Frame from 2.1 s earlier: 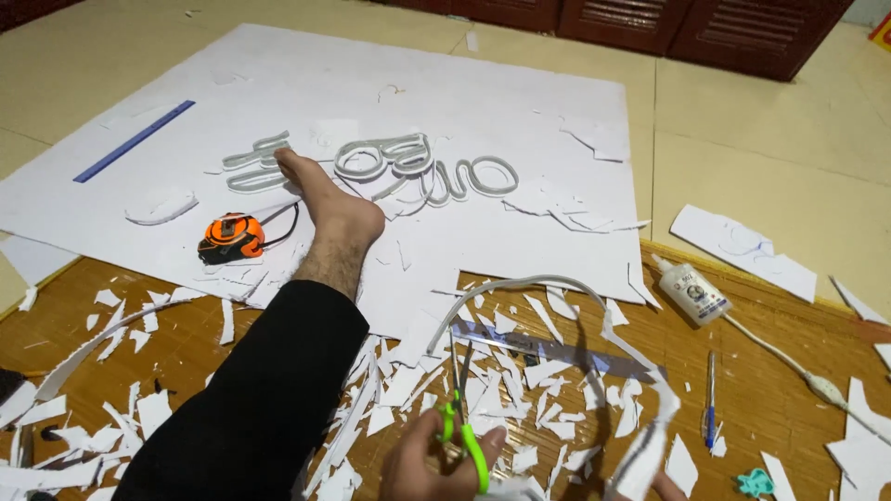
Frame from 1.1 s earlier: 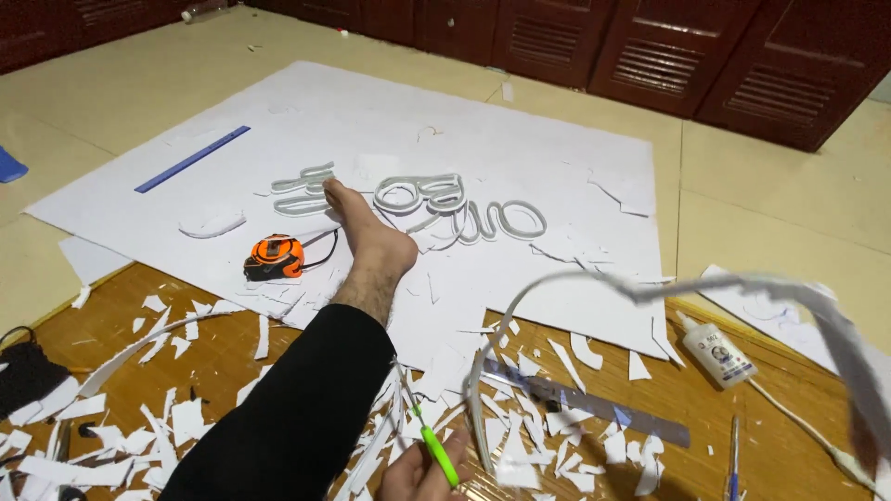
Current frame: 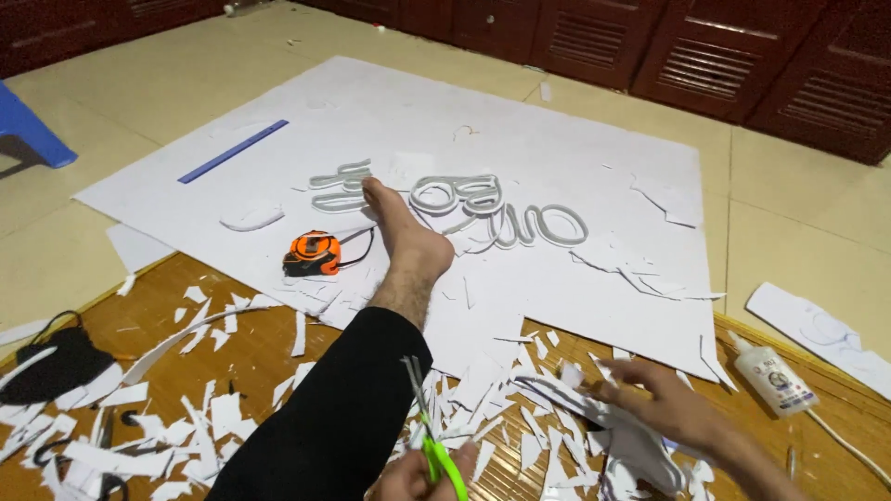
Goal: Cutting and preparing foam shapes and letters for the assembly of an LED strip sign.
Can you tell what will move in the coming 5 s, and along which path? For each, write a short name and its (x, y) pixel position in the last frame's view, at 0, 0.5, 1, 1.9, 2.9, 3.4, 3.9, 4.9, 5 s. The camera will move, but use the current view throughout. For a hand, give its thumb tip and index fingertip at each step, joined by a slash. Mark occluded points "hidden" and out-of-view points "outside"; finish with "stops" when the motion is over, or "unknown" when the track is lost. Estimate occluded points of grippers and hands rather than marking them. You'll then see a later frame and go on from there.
green-handled scissors: (430, 438) (470, 472) (482, 475) outside outside outside outside outside outside
white foam shape with LED strip outline: (626, 431) (598, 449) (584, 463) outside outside stops
left hand: (419, 245)/(373, 185) (360, 198)/(365, 212) (378, 210)/(370, 216) (421, 189)/(387, 202) (384, 196)/(383, 206) (374, 200)/(376, 205) (394, 194)/(381, 208) (388, 200)/(383, 209) (410, 196)/(383, 208)
right hand: (606, 390)/(598, 370) (629, 475)/(644, 483) (633, 498)/(640, 489) outside outside outside outside stops

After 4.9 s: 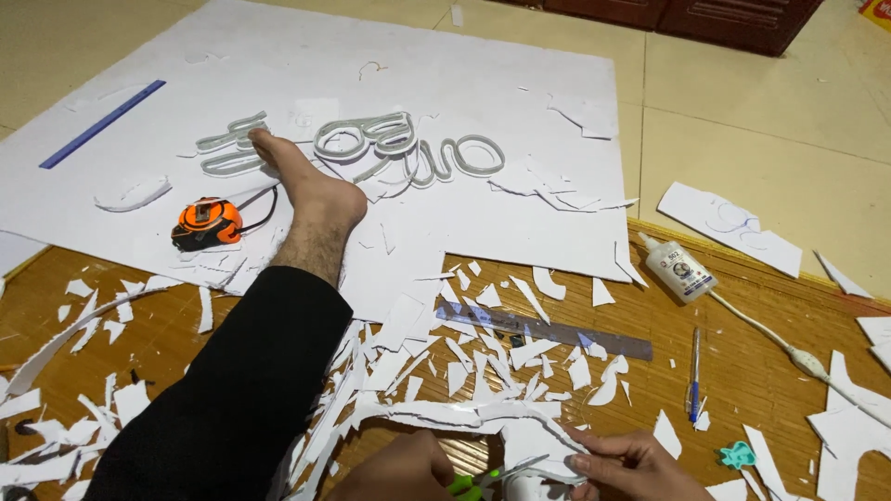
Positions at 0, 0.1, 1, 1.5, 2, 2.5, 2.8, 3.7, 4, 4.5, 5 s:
green-handled scissors: (486, 479) (486, 481) (487, 473) (486, 480) (488, 488) (489, 486) (481, 488) (463, 487) (468, 463) (439, 452) (460, 432)
left hand: (264, 141)/(271, 156) (289, 134)/(271, 154) (247, 142)/(265, 153) (245, 144)/(266, 155) (259, 145)/(274, 156) (253, 152)/(274, 157) (268, 138)/(269, 152) (261, 146)/(279, 158) (257, 145)/(275, 156) (259, 148)/(274, 160) (249, 147)/(268, 158)
right hand: (583, 467)/(563, 449) (585, 466)/(564, 446) (586, 463)/(564, 439) (587, 467)/(562, 440) (581, 475)/(559, 451) (581, 469)/(557, 441) (572, 456)/(552, 429) (578, 449)/(561, 424) (576, 451)/(561, 425) (575, 455)/(558, 421) (570, 455)/(552, 426)

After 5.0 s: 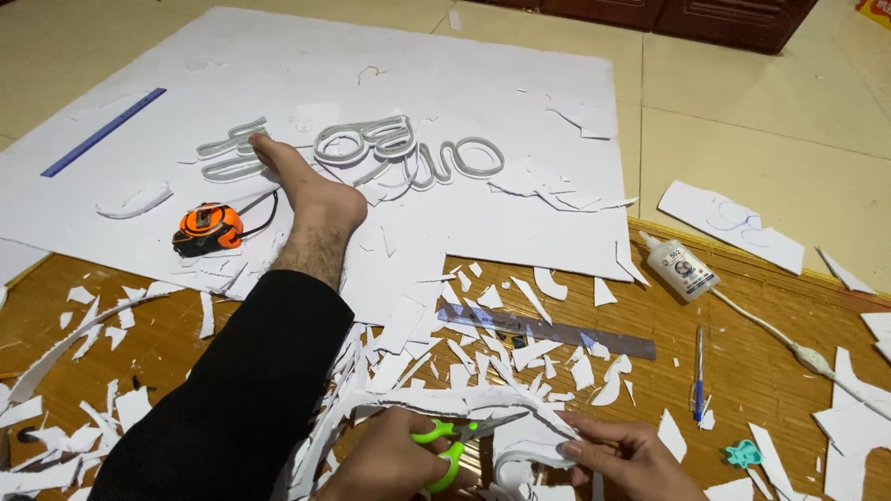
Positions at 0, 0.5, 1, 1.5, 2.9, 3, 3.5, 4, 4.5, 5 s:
green-handled scissors: (464, 431) (460, 441) (463, 433) (466, 433) (477, 430) (477, 429) (477, 427) (475, 428) (479, 441) (475, 461)
white foam shape with LED strip outline: (518, 424) (514, 420) (514, 419) (512, 415) (533, 412) (532, 409) (536, 409) (533, 407) (534, 409) (530, 415)
left hand: (251, 149)/(270, 161) (254, 152)/(270, 157) (251, 142)/(267, 153) (321, 187)/(261, 135) (254, 153)/(276, 160) (256, 150)/(271, 160) (267, 147)/(271, 154) (262, 145)/(274, 155) (281, 135)/(271, 157) (257, 153)/(275, 157)
right hand: (574, 453)/(556, 425) (569, 444)/(553, 423) (572, 451)/(556, 424) (572, 443)/(557, 414) (600, 424)/(575, 407) (602, 424)/(576, 407) (601, 422)/(584, 425) (594, 420)/(573, 412) (597, 418)/(581, 410) (595, 426)/(573, 419)

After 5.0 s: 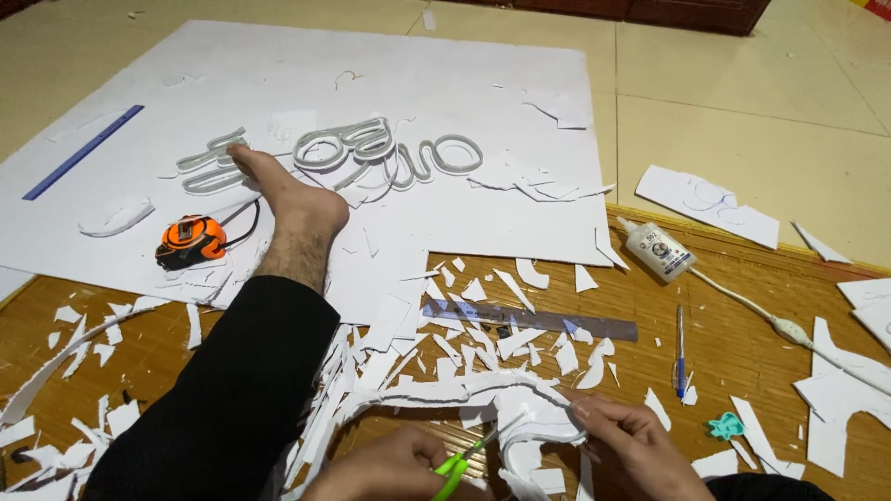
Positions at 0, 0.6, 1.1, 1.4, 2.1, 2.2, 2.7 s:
white foam shape with LED strip outline: (519, 408) (515, 420) (516, 423) (512, 428) (519, 426) (523, 427) (505, 419)
right hand: (583, 415)/(562, 410) (580, 426)/(565, 437) (583, 432)/(566, 443) (575, 432)/(554, 425) (581, 430)/(556, 427) (586, 432)/(564, 426) (567, 412)/(551, 416)

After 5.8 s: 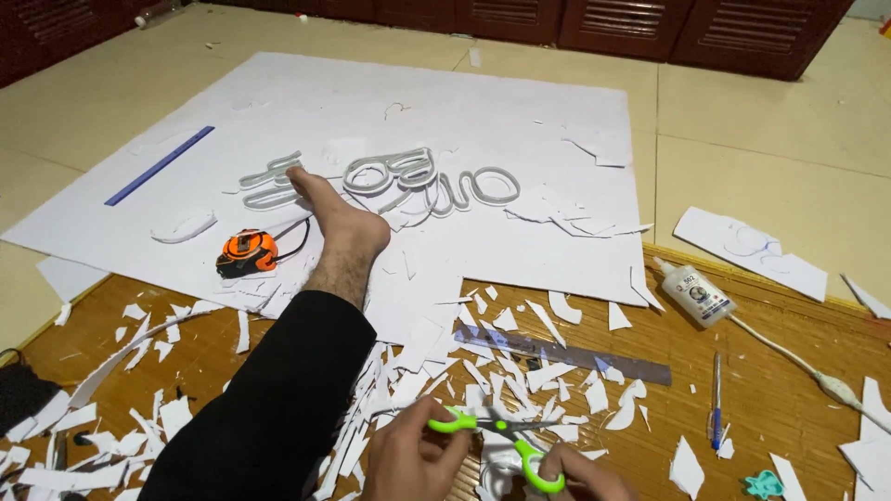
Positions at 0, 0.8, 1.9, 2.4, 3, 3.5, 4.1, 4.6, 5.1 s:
green-handled scissors: (501, 426) (521, 444) (430, 459) (437, 449) (452, 443) (467, 438) (465, 449) (477, 450) (481, 451)
white foam shape with LED strip outline: (504, 452) (504, 452) (500, 453) (505, 453) (509, 454) (512, 453) (517, 460) stops
left hand: (290, 182)/(303, 190) (306, 179)/(306, 190) (338, 180)/(303, 185) (322, 179)/(308, 191) (293, 184)/(309, 195) (295, 185)/(308, 191) (328, 182)/(307, 188) (295, 186)/(309, 193) (325, 184)/(313, 192)

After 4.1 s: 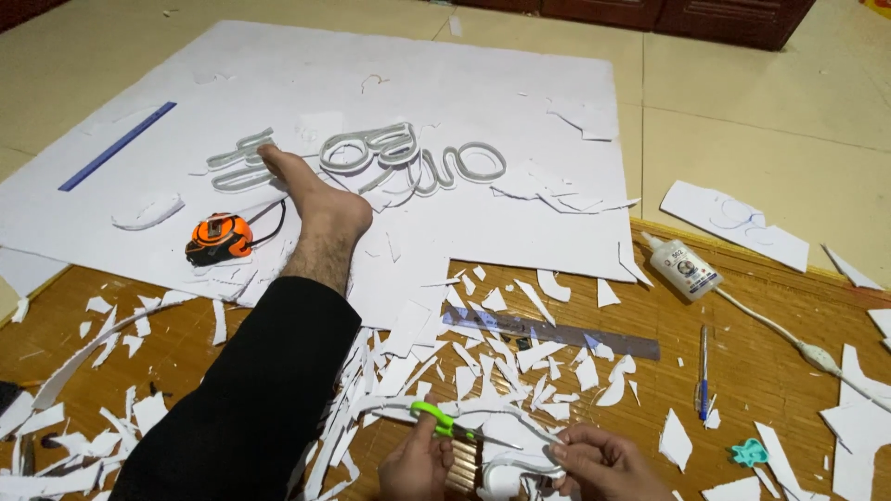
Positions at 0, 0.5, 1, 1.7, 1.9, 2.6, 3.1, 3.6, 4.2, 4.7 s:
green-handled scissors: (452, 427) (464, 428) (468, 428) (471, 427) (474, 432) (468, 427) (418, 425) (399, 444) (375, 469) (375, 469)
white foam shape with LED strip outline: (504, 436) (505, 434) (509, 437) (507, 428) (509, 429) (505, 426) (517, 423) (517, 425) (516, 432) (518, 436)
left hand: (298, 156)/(275, 164) (261, 160)/(278, 169) (295, 158)/(282, 168) (264, 163)/(280, 169) stops
right hand: (564, 453)/(556, 447) (560, 454)/(552, 446) (565, 454)/(560, 451) (563, 455)/(559, 445) (566, 455)/(561, 446) (555, 456)/(554, 449) (566, 450)/(567, 448) (561, 448)/(561, 443) (549, 458)/(554, 457) (542, 452)/(552, 458)

